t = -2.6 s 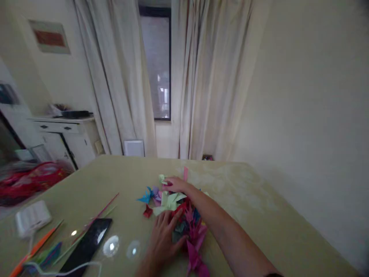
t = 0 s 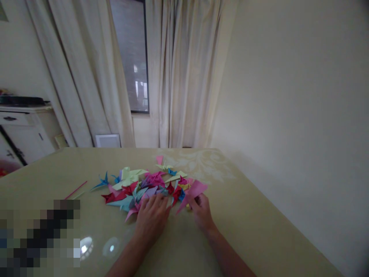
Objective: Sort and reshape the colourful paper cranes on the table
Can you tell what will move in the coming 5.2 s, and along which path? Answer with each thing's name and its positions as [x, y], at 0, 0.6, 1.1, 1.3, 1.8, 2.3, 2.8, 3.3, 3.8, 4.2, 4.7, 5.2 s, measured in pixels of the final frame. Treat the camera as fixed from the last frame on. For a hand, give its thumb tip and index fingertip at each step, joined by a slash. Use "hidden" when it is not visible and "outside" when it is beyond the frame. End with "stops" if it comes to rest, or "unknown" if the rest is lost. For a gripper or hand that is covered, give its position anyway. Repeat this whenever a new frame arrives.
pile of colourful paper cranes: [144, 190] [145, 191] [144, 190] [144, 190] [144, 189] [144, 187] [136, 187] [135, 193] stops
pink folded paper triangle: [194, 192] [205, 187] [197, 190] [197, 190] [207, 201] [209, 266] [209, 266] [199, 251] [192, 241] [203, 248] [193, 240] [193, 240]
yellow origami flower: hidden [190, 203] [190, 203] [190, 203] [190, 203] [190, 203] [190, 203] [190, 203] [171, 199] [193, 190] [197, 187] [196, 191]
left hand: [166, 206]/[168, 201] [151, 192]/[151, 184] [152, 193]/[154, 189] [153, 193]/[155, 188] [145, 202]/[150, 196] [146, 197]/[149, 196] [144, 189]/[144, 184] outside/[218, 263] [185, 254]/[184, 247] [197, 252]/[200, 251] [183, 216]/[187, 210] [179, 207]/[184, 207]
right hand: [187, 193]/[188, 202] [199, 184]/[196, 193] [194, 188]/[193, 196] [195, 188]/[195, 197] [203, 199]/[203, 207] [199, 208]/[203, 201] [163, 175]/[170, 170] [214, 223]/[210, 210] [173, 208]/[169, 210] [193, 191]/[193, 192] [197, 188]/[196, 189] [197, 194]/[196, 194]

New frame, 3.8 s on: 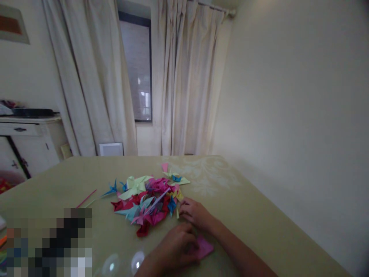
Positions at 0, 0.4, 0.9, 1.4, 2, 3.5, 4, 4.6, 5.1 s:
pink folded paper triangle: [204, 248] [215, 255] [204, 249] stops
purple folded paper triangle: [157, 201] [157, 201] [157, 201] [157, 201] [157, 201] [158, 193] [156, 192] [153, 198] [153, 198]
blue origami flower: [172, 205] [172, 205] [172, 205] [172, 205] hidden [197, 216] [197, 216] [199, 210] [200, 207]
red origami flower: hidden hidden hidden hidden hidden hidden [167, 203] [191, 218] [194, 216]
yellow origami flower: [179, 206] [201, 196] [204, 193] [203, 197] [203, 208] hidden hidden hidden hidden
left hand: [197, 262]/[196, 255] [209, 259]/[212, 259] [192, 223]/[196, 217] [188, 214]/[193, 214] [179, 210]/[182, 205] [165, 204]/[162, 196] [161, 205]/[162, 197] [187, 216]/[191, 216] [190, 215]/[192, 213]
right hand: [182, 215]/[179, 217] [201, 197]/[201, 199] [204, 194]/[203, 196] [205, 200]/[203, 201] [198, 219]/[195, 203] [191, 222]/[191, 201] [192, 219]/[191, 202] [196, 211]/[193, 200] [197, 207]/[195, 198]

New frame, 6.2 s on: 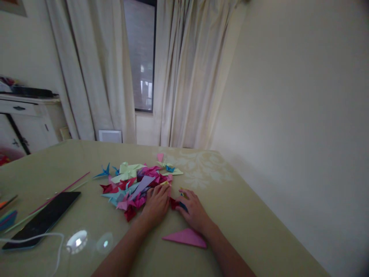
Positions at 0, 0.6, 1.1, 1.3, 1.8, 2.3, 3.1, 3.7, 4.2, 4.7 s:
stack of blue, red and pink paper triangles: [166, 190] [166, 190] [166, 190] [167, 186] [162, 182] [176, 179] [188, 195] [176, 206] [179, 205] [189, 201]
blue origami flower: [183, 206] [192, 202] stops
red origami flower: [174, 204] [189, 209] stops
yellow origami flower: hidden hidden [210, 187] [208, 191] [205, 194] hidden hidden [194, 194] stops
yellow origami flower: [165, 183] [181, 190] [187, 192] stops
small pink origami flower: hidden hidden hidden hidden hidden [184, 169] [179, 179] stops
left hand: [166, 197]/[172, 188] [176, 208]/[188, 196] [171, 201]/[175, 195] [165, 199]/[165, 194] [149, 196]/[155, 193] [161, 191]/[166, 185] [174, 204]/[176, 202] [180, 203]/[173, 214] [180, 206]/[176, 214] [174, 210]/[174, 211]
right hand: [177, 208]/[174, 202] [187, 200]/[182, 189] [204, 186]/[203, 184] [203, 189]/[205, 189] [204, 190]/[205, 192] [203, 184]/[202, 180] [192, 196]/[194, 181] [180, 225]/[183, 191] [185, 222]/[189, 191] [191, 197]/[196, 206]

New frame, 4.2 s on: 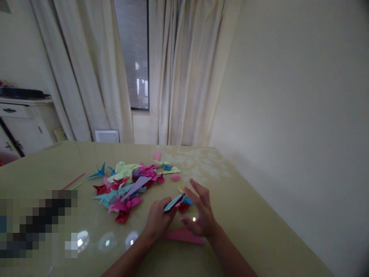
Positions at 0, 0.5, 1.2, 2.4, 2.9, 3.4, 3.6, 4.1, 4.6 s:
stack of blue, red and pink paper triangles: [174, 203] [184, 200] [194, 224] [202, 250] [193, 222] stops
blue origami flower: [187, 201] [187, 201] [187, 201] [175, 212] [184, 223] stops
yellow origami flower: [192, 195] [192, 195] [192, 195] [179, 209] [196, 226] stops
yellow origami flower: [181, 190] [181, 190] [181, 190] [177, 201] [195, 208] stops
small pink origami flower: [175, 177] [175, 177] [175, 177] [175, 177] [175, 179] [186, 184] [192, 184] [197, 184] [207, 185]
magenta origami flower: [160, 179] [160, 179] [160, 179] [160, 179] [162, 178] [172, 198] [184, 210] stops
red origami flower: hidden hidden hidden hidden hidden hidden hidden [157, 179] [167, 197]
small magenta paper crane: hidden hidden hidden hidden hidden hidden hidden [160, 173] [171, 169]
left hand: [176, 204]/[172, 212] [171, 208]/[171, 209] [183, 235]/[180, 223] [192, 268]/[187, 251] [160, 179]/[162, 178] [169, 200]/[173, 204] [172, 193]/[172, 196] [156, 175]/[159, 176] [163, 172]/[168, 167]
right hand: [180, 220]/[184, 189] [186, 195]/[192, 203] [187, 208]/[193, 211] [175, 204]/[172, 189] [175, 183]/[172, 178] [186, 190]/[184, 186] [191, 190]/[188, 184] [198, 186]/[195, 185] [207, 189]/[203, 184]

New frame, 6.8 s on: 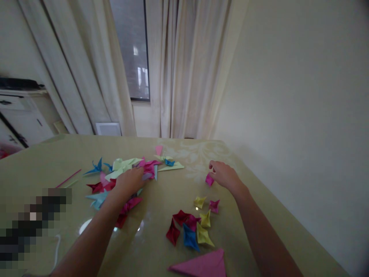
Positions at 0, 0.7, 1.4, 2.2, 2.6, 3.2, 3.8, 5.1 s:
purple folded paper triangle: hidden [184, 220] [211, 261] stops
magenta paper pinwheel: [148, 166] [148, 166] [148, 166] [161, 166] [168, 163] [171, 164] [183, 175] [211, 141]
right hand: [212, 173]/[210, 169] [199, 207]/[205, 207] [211, 176]/[208, 171] [211, 182]/[208, 177] [216, 178]/[210, 174] [214, 179]/[211, 177] [198, 172]/[192, 166] [214, 148]/[212, 144]

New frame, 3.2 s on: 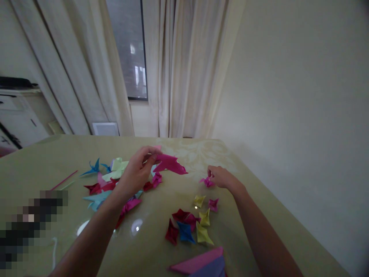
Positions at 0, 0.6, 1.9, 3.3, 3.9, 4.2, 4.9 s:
magenta paper pinwheel: [170, 164] [182, 176] [209, 141] [201, 155] stops
small magenta paper crane: [208, 182] hidden [209, 181] [199, 176] [199, 182] [199, 184] [193, 182]
magenta folded paper figure: [156, 179] [156, 179] [160, 177] hidden [166, 181] [169, 174] [171, 170]
left hand: [160, 155]/[160, 155] [169, 158]/[167, 159] [157, 185]/[160, 179] unknown
right hand: [213, 179]/[210, 177] [197, 172]/[191, 166] [212, 147]/[211, 144] [203, 176]/[196, 176] [198, 182]/[192, 174] [200, 183]/[197, 180] [194, 179]/[189, 177]

